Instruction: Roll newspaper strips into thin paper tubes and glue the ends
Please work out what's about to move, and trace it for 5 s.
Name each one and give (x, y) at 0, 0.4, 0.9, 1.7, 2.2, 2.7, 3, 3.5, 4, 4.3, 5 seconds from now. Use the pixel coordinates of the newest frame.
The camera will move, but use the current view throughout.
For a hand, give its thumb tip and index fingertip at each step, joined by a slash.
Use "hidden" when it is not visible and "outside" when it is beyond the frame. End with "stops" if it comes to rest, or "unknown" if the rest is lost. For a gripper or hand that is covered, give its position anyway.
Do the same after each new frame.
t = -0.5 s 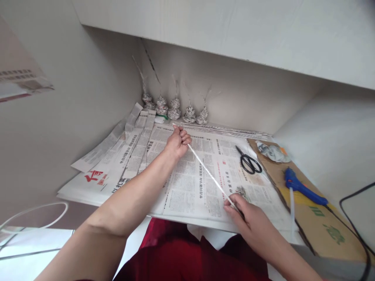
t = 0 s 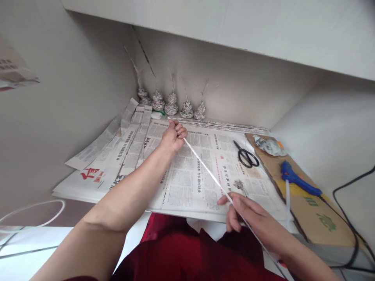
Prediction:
thin rolled paper tube: (223, 190) (217, 178) (219, 188) (220, 191) (218, 188) (218, 191) (219, 190) (218, 188) (215, 187) (221, 186) (215, 187)
left hand: (171, 118)/(176, 124) (170, 118)/(175, 124) (172, 117)/(177, 124) (176, 121)/(181, 127) (178, 124)/(182, 128) (176, 123)/(181, 128) (180, 123)/(185, 129) (180, 123)/(185, 129) (182, 122)/(186, 128) (181, 121)/(185, 127) (181, 121)/(188, 129)
right hand: (231, 200)/(222, 204) (221, 184)/(218, 192) (220, 181)/(214, 193) (197, 160)/(196, 168) (200, 158)/(198, 165) (205, 164)/(203, 177) (196, 153)/(196, 163) (193, 154)/(194, 163) (197, 151)/(200, 161) stops

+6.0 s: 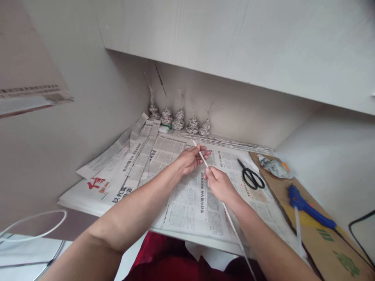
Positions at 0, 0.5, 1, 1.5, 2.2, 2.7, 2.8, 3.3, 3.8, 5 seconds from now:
thin rolled paper tube: (226, 210) (223, 208) (228, 211) (227, 212) (226, 213) (225, 213) (225, 213) (227, 215) (230, 219) (232, 226)
left hand: (201, 145)/(205, 149) (204, 146)/(208, 150) (208, 154)/(212, 156) (211, 154)/(212, 157) (210, 156)/(213, 158) (211, 157)/(212, 159) (210, 156)/(212, 159) (216, 164)/(217, 167) (219, 166)/(217, 166) (216, 169)/(215, 164)
right hand: (207, 168)/(207, 178) (208, 162)/(208, 173) (208, 165)/(208, 174) (209, 166)/(208, 177) (209, 166)/(209, 175) (207, 168)/(206, 178) (209, 168)/(206, 177) (207, 158)/(209, 160) (214, 158)/(219, 163) (307, 213)/(305, 199)

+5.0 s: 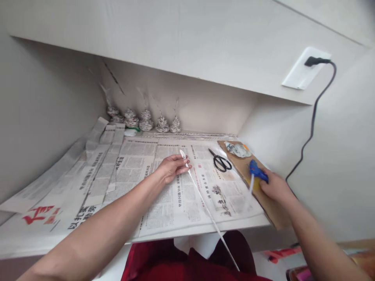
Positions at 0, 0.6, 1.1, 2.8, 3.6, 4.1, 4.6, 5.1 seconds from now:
thin rolled paper tube: (207, 208) (208, 208) (207, 207) (208, 207) (214, 211) (211, 207) (213, 209) (218, 208)
blue hot glue gun: (258, 172) (212, 167) (207, 168) (205, 171) (289, 179) (253, 169) stops
left hand: (188, 161)/(186, 157) (193, 162)/(190, 158) (193, 163)/(189, 157) (195, 164)/(193, 155) (195, 165)/(193, 163) stops
right hand: (261, 179)/(259, 169) (215, 180)/(211, 176) (210, 179)/(208, 175) (212, 181)/(208, 175) (286, 187)/(291, 187) (259, 174)/(256, 166) (194, 178)/(196, 175) (197, 174)/(195, 178)

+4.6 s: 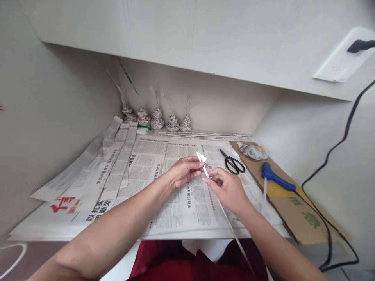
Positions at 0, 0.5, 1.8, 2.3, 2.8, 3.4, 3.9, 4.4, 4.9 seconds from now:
thin rolled paper tube: (225, 215) (231, 214) (229, 213) (226, 211) (224, 209) (220, 210) (221, 208) (221, 205) (244, 203)
left hand: (205, 165)/(204, 162) (204, 164)/(204, 162) (203, 162)/(203, 161) (203, 162)/(201, 160) (202, 163)/(204, 158) (201, 161)/(202, 159) (194, 152)/(194, 154) (179, 143)/(180, 146) (170, 139)/(174, 142)
right hand: (205, 180)/(207, 177) (208, 176)/(206, 180) (208, 176)/(202, 180) (210, 174)/(206, 182) (211, 174)/(206, 179) (209, 178)/(203, 187) (211, 183)/(205, 193) (225, 210)/(225, 223) (253, 209)/(257, 219)

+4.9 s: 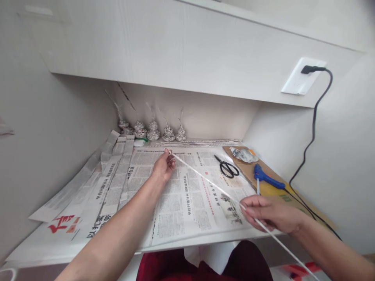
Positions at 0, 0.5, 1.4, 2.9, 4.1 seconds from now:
thin rolled paper tube: (239, 203) (221, 175) (216, 160) hidden hidden
left hand: (167, 149)/(171, 152) (188, 166)/(188, 167) (189, 167)/(190, 169) (189, 167)/(190, 169) (186, 164)/(188, 168)
right hand: (246, 207)/(252, 217) (224, 161)/(225, 164) (224, 150)/(222, 153) (199, 151)/(197, 150) (200, 168)/(196, 169)

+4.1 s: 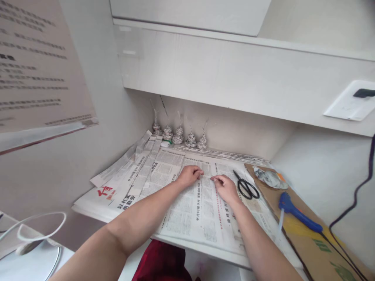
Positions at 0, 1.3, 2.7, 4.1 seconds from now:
newspaper strip with color print: hidden (123, 164) (144, 141) (204, 186)
newspaper strip: hidden hidden (145, 138) (204, 184)
left hand: (202, 172)/(203, 175) (148, 160)/(139, 156) (145, 136)/(141, 136) (212, 173)/(210, 177)

